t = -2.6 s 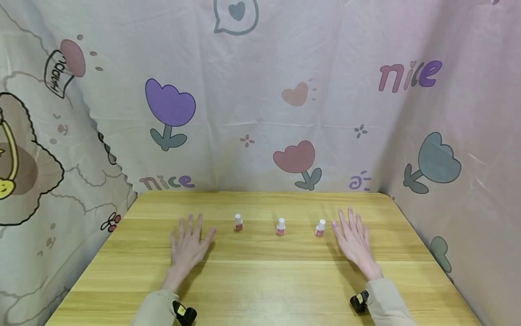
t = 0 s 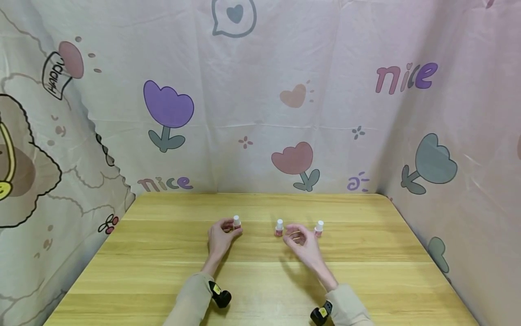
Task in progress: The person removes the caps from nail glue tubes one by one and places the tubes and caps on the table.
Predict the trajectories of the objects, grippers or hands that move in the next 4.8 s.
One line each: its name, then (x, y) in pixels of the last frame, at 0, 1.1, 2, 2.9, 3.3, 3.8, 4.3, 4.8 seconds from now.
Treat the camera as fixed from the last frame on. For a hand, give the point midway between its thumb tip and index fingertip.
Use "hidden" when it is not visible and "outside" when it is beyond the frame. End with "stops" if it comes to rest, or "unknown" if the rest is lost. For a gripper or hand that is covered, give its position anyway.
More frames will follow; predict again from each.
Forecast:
small pink nail glue bottle with white cap: (237, 223) (242, 229) (252, 237) (260, 245) (263, 246) (264, 248) stops
left hand: (232, 227) (238, 235) (249, 245) (257, 253) (260, 255) (262, 256) stops
right hand: (280, 236) (279, 238) (278, 239) (273, 245) (268, 248) (263, 249) stops

